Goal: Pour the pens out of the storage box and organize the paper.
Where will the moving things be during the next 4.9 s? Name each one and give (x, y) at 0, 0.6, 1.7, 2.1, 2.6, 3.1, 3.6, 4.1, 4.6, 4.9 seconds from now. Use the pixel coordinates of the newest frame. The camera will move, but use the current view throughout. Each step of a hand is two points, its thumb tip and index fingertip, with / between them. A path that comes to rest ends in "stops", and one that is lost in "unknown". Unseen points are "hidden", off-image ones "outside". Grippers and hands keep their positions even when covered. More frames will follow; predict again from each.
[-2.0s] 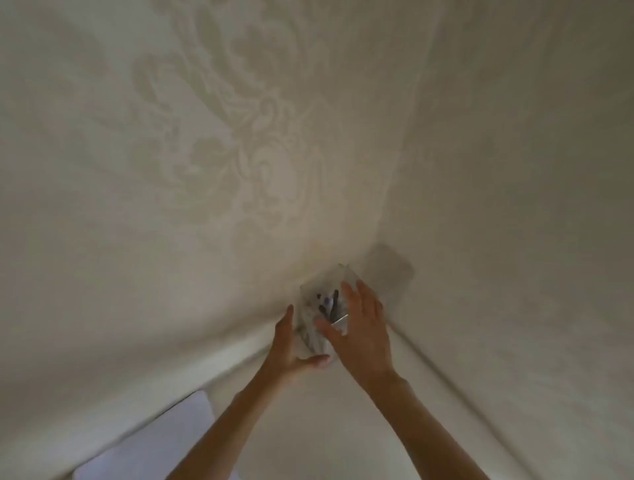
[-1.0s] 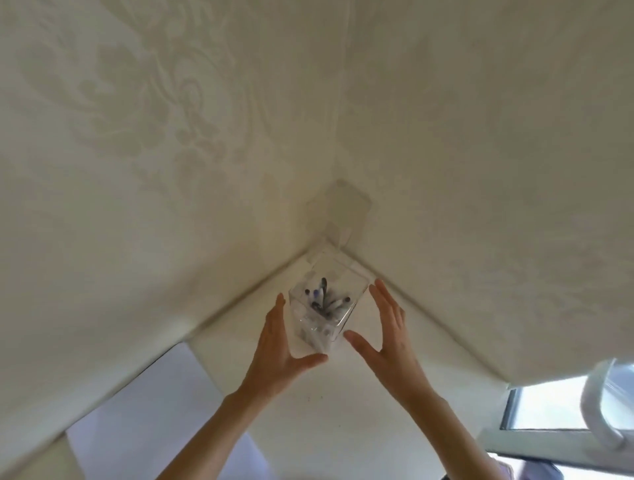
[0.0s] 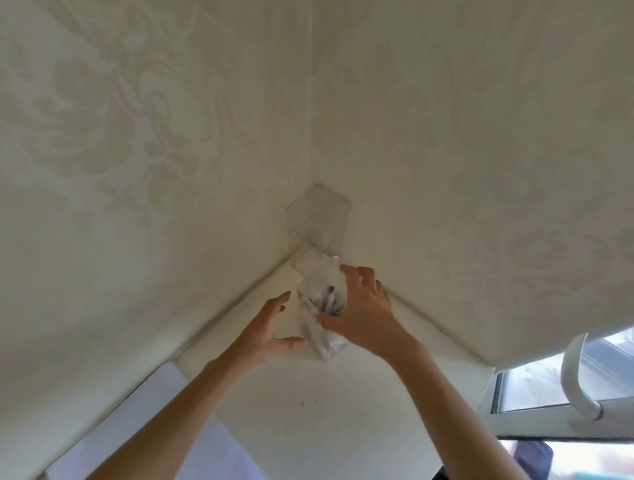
clear plastic storage box with knob lid: (325, 307) (317, 320) (323, 298) (318, 295) (287, 309) (239, 333) (299, 296) (282, 302) (213, 316) (209, 311)
bunch of assorted pens: (327, 312) (317, 329) (310, 306) (337, 314) (326, 323) (337, 327) stops
left hand: (306, 342)/(289, 292) (316, 342)/(317, 312) (324, 328)/(340, 282) (318, 322)/(332, 274) (288, 331)/(300, 277) (246, 358)/(251, 295) (293, 310)/(276, 257) (268, 306)/(256, 277) (195, 429)/(184, 414) (196, 460)/(183, 438)
right hand: (314, 314)/(339, 264) (331, 350)/(332, 278) (391, 328)/(379, 286) (383, 318)/(370, 280) (361, 321)/(345, 281) (327, 333)/(307, 291) (317, 279)/(320, 234) (284, 326)/(308, 272) (208, 370)/(245, 315) (193, 366)/(245, 315)

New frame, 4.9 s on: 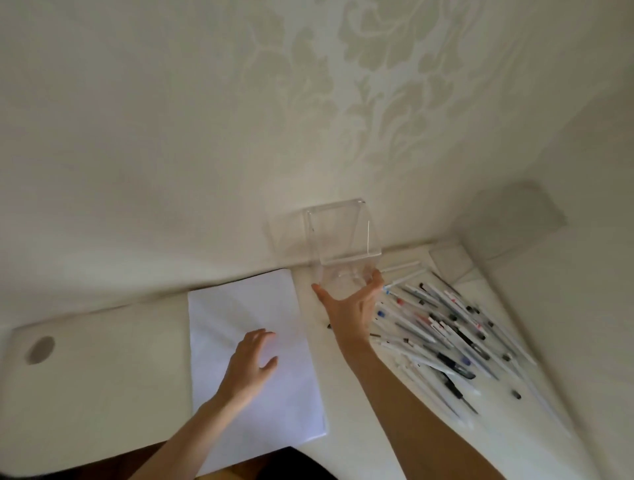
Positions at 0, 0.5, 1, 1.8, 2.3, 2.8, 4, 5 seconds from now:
stack of white paper: (256, 366) (256, 366) (256, 366) (258, 370) (340, 420) (293, 406) (369, 399) (372, 409)
left hand: (274, 358)/(273, 334) (282, 331)/(284, 317) (274, 343)/(277, 312) (221, 367)/(200, 335) (297, 391)/(303, 372) (257, 383)/(264, 370) (346, 364)/(348, 340) (345, 358)/(354, 333)
right hand: (311, 287)/(370, 272) (351, 323)/(354, 317) (343, 339)/(346, 328) (295, 365)/(293, 382) (398, 442)/(383, 451) (384, 350)/(383, 328) (409, 386)/(411, 365) (482, 399)/(488, 391)

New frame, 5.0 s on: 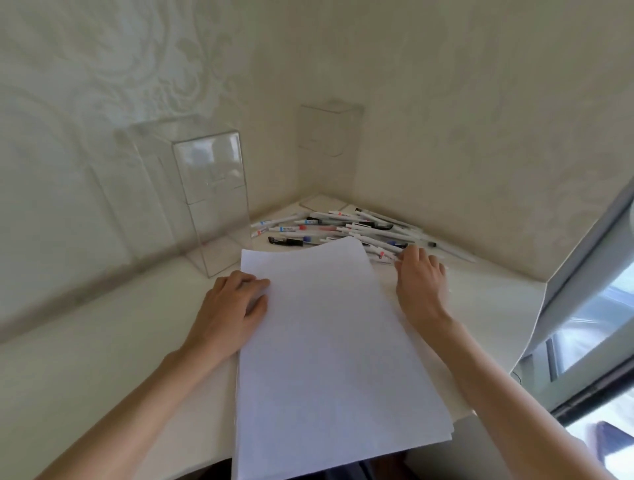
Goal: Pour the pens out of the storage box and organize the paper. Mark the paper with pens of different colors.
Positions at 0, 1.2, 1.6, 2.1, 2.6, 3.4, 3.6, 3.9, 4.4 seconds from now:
white pen with red label: (396, 255) (334, 237) (288, 237) (285, 239) (282, 239) (287, 239) (294, 254) (262, 263) (224, 283)
left hand: (266, 296)/(267, 285) (264, 329)/(274, 288) (270, 335)/(275, 299) (260, 326)/(267, 281) (263, 320)/(265, 289) (258, 316)/(257, 292) (255, 318)/(262, 284) (262, 315)/(249, 291) (236, 330)/(235, 292)
right hand: (407, 263)/(406, 257) (320, 210)/(302, 238) (248, 243)/(260, 249) (249, 257)/(261, 259) (252, 259)/(264, 258) (248, 253)/(264, 257) (258, 247)/(259, 240) (263, 241)/(259, 225) (232, 258)/(223, 240)

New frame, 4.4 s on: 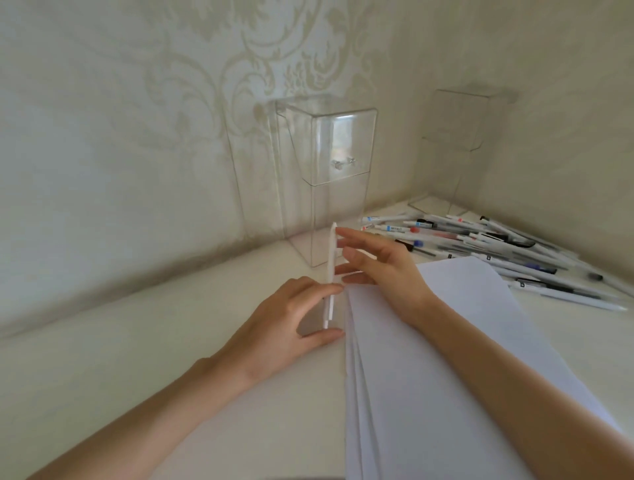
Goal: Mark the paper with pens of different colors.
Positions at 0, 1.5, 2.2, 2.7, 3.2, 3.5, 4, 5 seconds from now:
white pen with red label: (330, 277) (218, 277) stops
clear pen with black grip: hidden (399, 266) (407, 289) (431, 253) (403, 240) stops
clear pen cap with black clip: hidden (365, 269) (358, 302) (342, 301) (329, 288) (329, 287) (328, 288) (336, 274)
left hand: (344, 333)/(345, 289) (357, 291)/(335, 258) (378, 303)/(371, 304) (372, 312)/(361, 278) (371, 316)/(357, 281) (370, 317)/(359, 279) (370, 316)/(359, 278) (343, 286)/(335, 281)
right hand: (343, 251)/(335, 230) (422, 265)/(418, 261) (401, 285)/(396, 288) (415, 246)/(404, 254) (368, 255)/(379, 259) (367, 255)/(382, 258) (368, 255)/(379, 257) (378, 222)/(370, 248)

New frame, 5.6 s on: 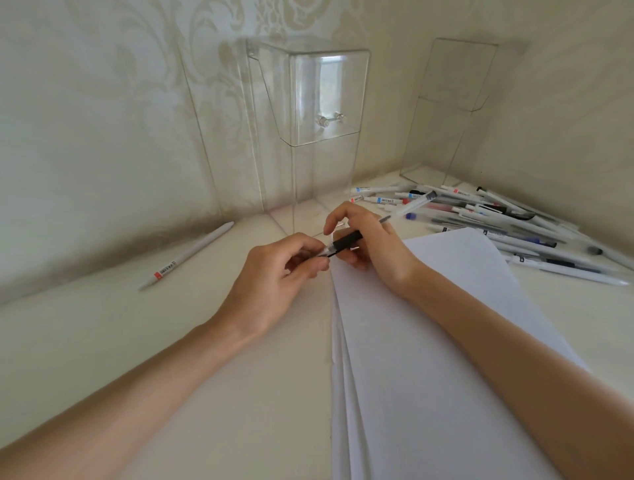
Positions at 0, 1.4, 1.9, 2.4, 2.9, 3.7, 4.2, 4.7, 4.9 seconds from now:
clear pen with black grip: (374, 226) (180, 283) stops
clear pen cap with black clip: (323, 253) (161, 304) stops
white click pen with black mark: hidden hidden (441, 230) (447, 230) (454, 227) (412, 218) stops
left hand: (327, 262)/(332, 256) (369, 288)/(369, 275) (370, 286)/(370, 279) (362, 280)/(362, 274) (364, 285)/(362, 281) (366, 287)/(356, 291) (366, 288)/(358, 288) stops
right hand: (347, 220)/(330, 237) (431, 218)/(433, 207) (460, 234)/(456, 224) (401, 233)/(422, 231) (446, 207)/(433, 199) (373, 228)/(386, 233) (373, 228)/(390, 232) (371, 230)/(386, 234) (375, 226)/(392, 230)

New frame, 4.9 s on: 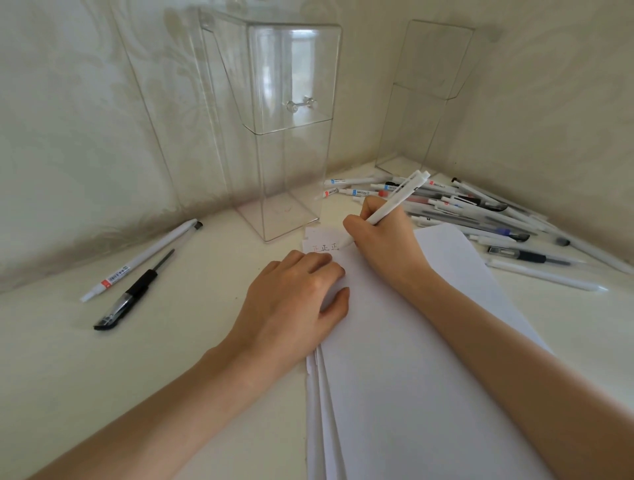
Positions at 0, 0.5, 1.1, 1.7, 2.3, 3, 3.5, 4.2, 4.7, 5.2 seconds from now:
white click pen with black mark: (387, 208) (359, 232) (331, 245) (227, 282) (246, 278) stops
white click pen with printed label: hidden hidden hidden hidden hidden (439, 226) (421, 221) (407, 207) stops
left hand: (343, 288)/(335, 285) (376, 306)/(350, 229) (367, 312)/(349, 294) (256, 315)/(230, 293) (379, 290)/(368, 279) (360, 288)/(357, 287) stops
right hand: (351, 221)/(368, 225) (366, 212)/(358, 188) (330, 225)/(321, 210) (410, 210)/(406, 210) (430, 204)/(422, 210) (423, 195)/(403, 182) (368, 218)/(381, 226) (369, 221)/(386, 222) stops

